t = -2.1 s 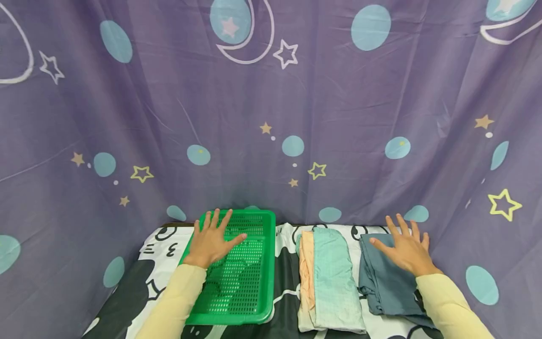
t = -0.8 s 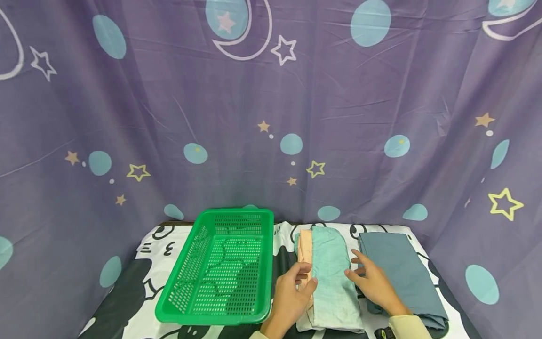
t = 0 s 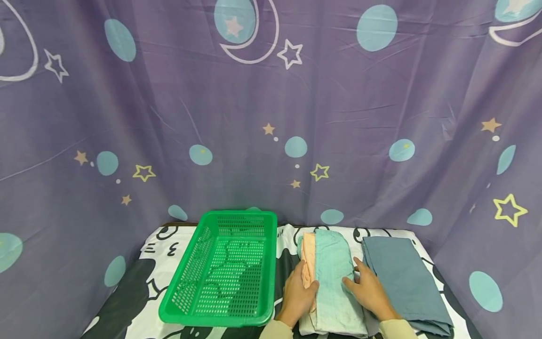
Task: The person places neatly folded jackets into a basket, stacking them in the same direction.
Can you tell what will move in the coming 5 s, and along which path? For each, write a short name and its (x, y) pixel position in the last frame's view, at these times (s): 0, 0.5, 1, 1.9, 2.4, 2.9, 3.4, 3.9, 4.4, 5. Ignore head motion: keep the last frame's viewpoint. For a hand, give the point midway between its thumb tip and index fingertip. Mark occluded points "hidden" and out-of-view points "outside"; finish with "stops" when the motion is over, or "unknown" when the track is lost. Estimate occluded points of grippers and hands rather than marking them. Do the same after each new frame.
folded mint and peach jacket: (331, 282) (330, 282) (329, 282) (329, 282) (330, 281) (330, 279) (330, 275) (327, 271) (323, 266) (317, 259)
left hand: (304, 270) (305, 270) (307, 269) (305, 268) (305, 262) (306, 255) (305, 249) (304, 245) (299, 238) (292, 229)
right hand: (343, 267) (340, 266) (338, 267) (336, 268) (337, 264) (339, 260) (338, 255) (338, 249) (335, 243) (330, 235)

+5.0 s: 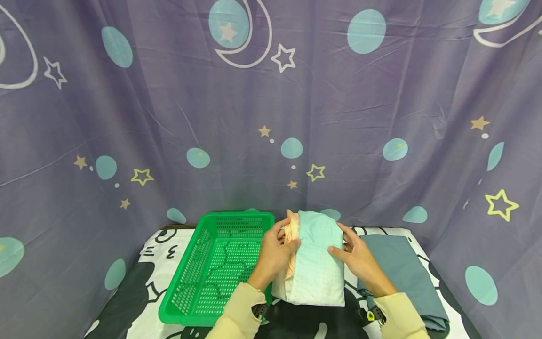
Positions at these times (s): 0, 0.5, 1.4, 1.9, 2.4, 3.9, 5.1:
folded mint and peach jacket: (313, 257) (302, 253) (272, 251) (252, 252) (241, 256) (238, 259) (235, 272)
left hand: (289, 228) (277, 222) (249, 222) (229, 223) (219, 229) (219, 233) (224, 261)
right hand: (326, 233) (317, 230) (289, 229) (269, 229) (258, 235) (250, 237) (246, 263)

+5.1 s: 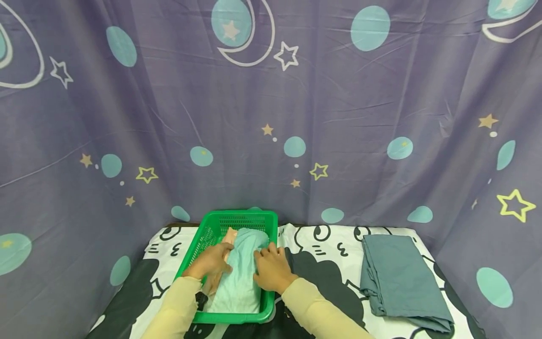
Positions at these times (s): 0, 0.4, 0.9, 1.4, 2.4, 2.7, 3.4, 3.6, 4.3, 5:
folded gray-blue jacket: (404, 281) (404, 281) (404, 281) (404, 281) (404, 281) (404, 281) (400, 279) (400, 280) (398, 280) (392, 275)
left hand: (227, 259) (224, 264) (221, 269) (226, 253) (339, 268) (354, 269) (370, 272) (371, 272) (367, 274) (361, 267)
right hand: (248, 261) (249, 265) (252, 273) (252, 251) (401, 259) (423, 267) (417, 270) (417, 269) (412, 272) (406, 264)

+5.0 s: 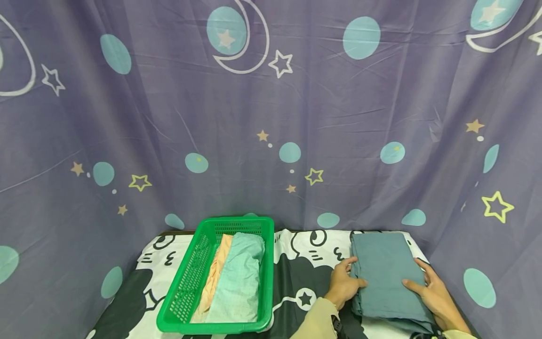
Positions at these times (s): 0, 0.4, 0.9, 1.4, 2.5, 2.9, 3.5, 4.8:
folded gray-blue jacket: (389, 278) (383, 273) (376, 270) (366, 267) (341, 266) (333, 264) (313, 259) (267, 257)
left hand: (358, 271) (353, 265) (344, 260) (335, 257) (310, 253) (301, 249) (283, 243) (237, 242)
right hand: (402, 267) (398, 264) (391, 262) (382, 260) (356, 258) (348, 255) (333, 252) (287, 249)

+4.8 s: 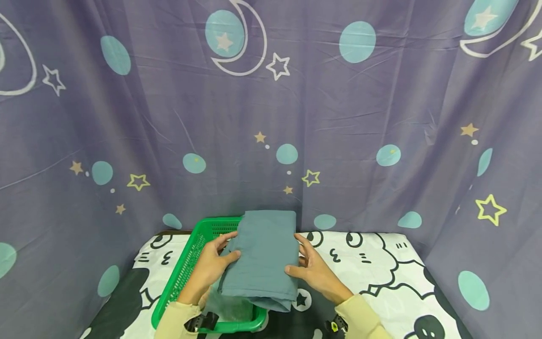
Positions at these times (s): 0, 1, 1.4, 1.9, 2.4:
folded gray-blue jacket: (262, 257) (239, 261) (233, 263) (232, 267) (232, 269)
left hand: (232, 242) (211, 247) (205, 250) (207, 255) (217, 264)
right hand: (282, 249) (257, 251) (252, 254) (250, 260) (247, 269)

